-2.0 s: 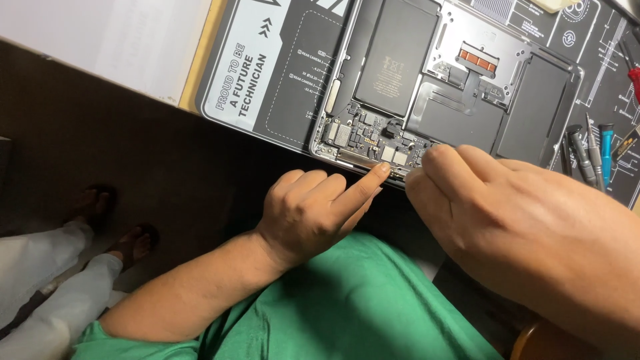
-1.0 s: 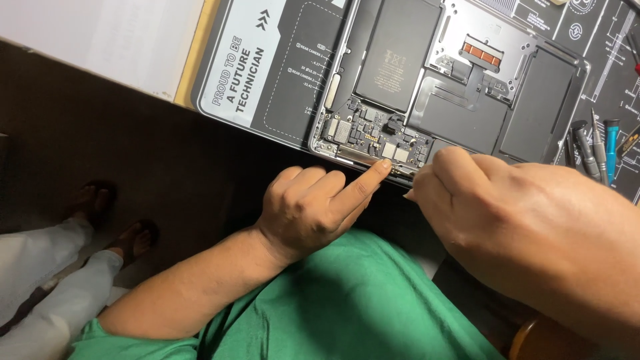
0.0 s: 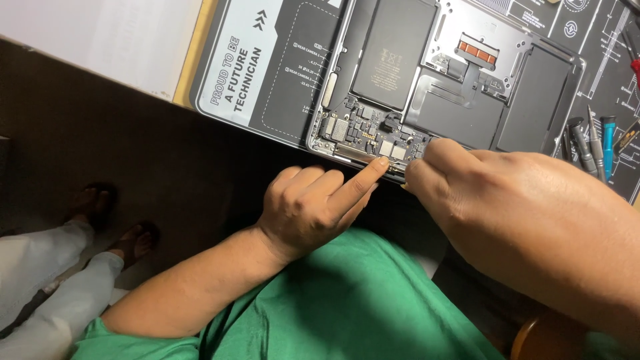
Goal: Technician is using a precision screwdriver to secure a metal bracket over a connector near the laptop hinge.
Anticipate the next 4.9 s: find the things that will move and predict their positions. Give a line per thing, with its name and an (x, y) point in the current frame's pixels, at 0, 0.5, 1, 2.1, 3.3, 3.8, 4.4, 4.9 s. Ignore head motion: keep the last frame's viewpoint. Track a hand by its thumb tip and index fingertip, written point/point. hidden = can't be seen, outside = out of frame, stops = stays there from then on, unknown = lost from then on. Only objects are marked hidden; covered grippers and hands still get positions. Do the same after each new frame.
red-handled precision screwdriver: hidden (497, 200) (544, 211) (514, 231) outside outside outside (505, 100)
left hand: (369, 179)/(386, 161) (363, 183)/(374, 161) (384, 160)/(395, 160) (331, 166)/(324, 146) (351, 165)/(344, 147) (348, 165)/(337, 143) (415, 142)/(410, 122) (430, 128)/(444, 104)
right hand: (463, 200)/(459, 210) (483, 193)/(478, 179) (543, 218)/(543, 198) (500, 236)/(526, 237) outside outside outside (517, 88)/(502, 88)

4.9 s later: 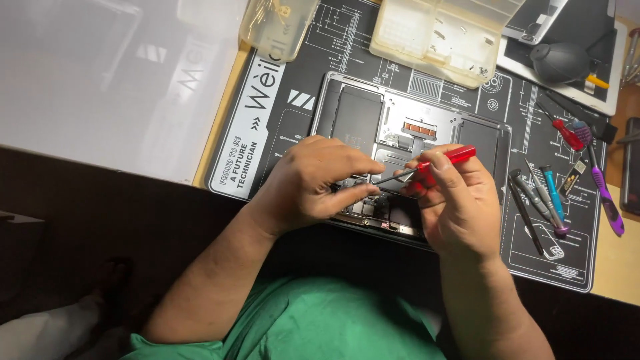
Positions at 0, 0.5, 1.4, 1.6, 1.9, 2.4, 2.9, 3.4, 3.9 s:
red-handled precision screwdriver: (432, 166) (432, 162) (426, 177) (430, 177) (439, 200) (372, 204) (360, 200) (351, 204) (335, 213)
left hand: (377, 191)/(382, 173) (369, 176)/(363, 180) (364, 168)/(360, 177) (373, 176)/(361, 172) (332, 169)/(340, 164) (343, 231)/(346, 250) (332, 213)/(347, 230) (331, 215)/(344, 237) (307, 225)/(296, 184)
right hand: (437, 157)/(429, 157) (436, 156)/(427, 157) (418, 174)/(419, 169) (421, 175)/(421, 171) (430, 199)/(433, 190) (359, 202)/(362, 200) (346, 198)/(351, 196) (334, 205)/(337, 199) (329, 216)/(326, 184)

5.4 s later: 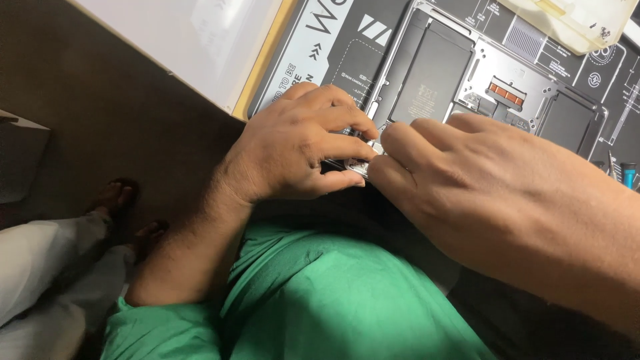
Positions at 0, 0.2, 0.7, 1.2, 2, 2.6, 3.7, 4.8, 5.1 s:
red-handled precision screwdriver: hidden hidden hidden hidden hidden hidden outside outside (638, 182)
left hand: (364, 181)/(370, 157) (365, 178)/(368, 159) (364, 176)/(369, 156) (366, 178)/(369, 158) (365, 181)/(359, 161) (367, 179)/(368, 159) (397, 179)/(402, 171) (460, 190)/(455, 188) (456, 189)/(447, 193)
right hand: (404, 186)/(415, 199) (436, 180)/(434, 195) (422, 190)/(422, 202) (423, 198)/(427, 217) (417, 191)/(413, 197) (440, 191)/(433, 199) outside outside (551, 219)/(560, 207)

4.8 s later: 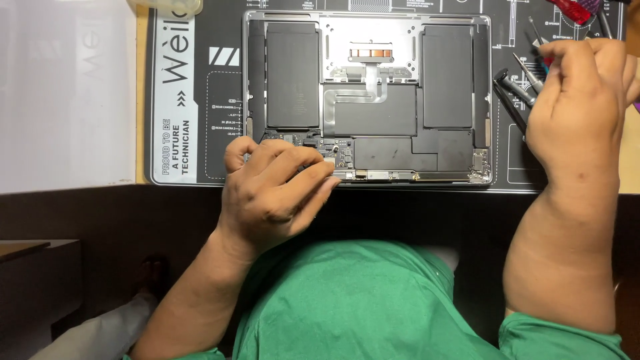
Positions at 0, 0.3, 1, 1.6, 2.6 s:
red-handled precision screwdriver: (548, 60) (541, 75) stops
left hand: (332, 168)/(328, 168) (331, 168)/(328, 174) (331, 177)/(337, 175) stops
right hand: (561, 74)/(542, 54) (460, 152)/(462, 137) (411, 181)/(404, 179) (396, 187)/(402, 177) (402, 175)/(402, 180)

